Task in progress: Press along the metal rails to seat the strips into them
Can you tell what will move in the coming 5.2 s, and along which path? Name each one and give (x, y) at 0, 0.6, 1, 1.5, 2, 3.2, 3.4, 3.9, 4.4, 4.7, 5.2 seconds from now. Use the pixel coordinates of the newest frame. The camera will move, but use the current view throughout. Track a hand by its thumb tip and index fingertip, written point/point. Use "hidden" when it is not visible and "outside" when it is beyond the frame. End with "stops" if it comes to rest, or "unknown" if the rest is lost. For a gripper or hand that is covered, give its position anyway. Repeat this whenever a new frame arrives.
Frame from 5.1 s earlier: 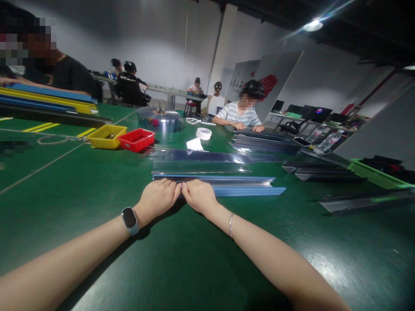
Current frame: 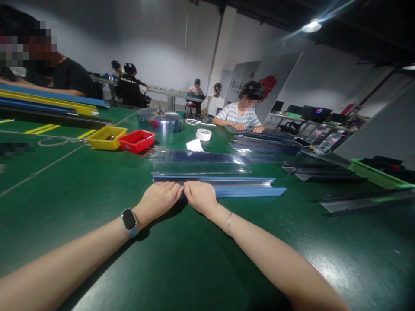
blue metal channel rail: (215, 187) (215, 187) (211, 187) (210, 187) (211, 186) (208, 187) stops
left hand: (181, 192)/(177, 195) (182, 191)/(177, 193) (176, 187)/(171, 188) (179, 189)/(175, 191) (179, 188)/(174, 191) (181, 190)/(175, 192) stops

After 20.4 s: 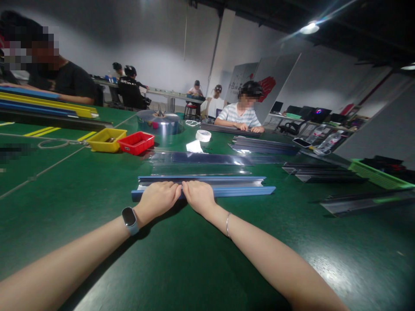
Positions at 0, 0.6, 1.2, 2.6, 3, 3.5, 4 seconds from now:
blue metal channel rail: (203, 187) (203, 187) (203, 187) (198, 187) (198, 187) (195, 188) (193, 189)

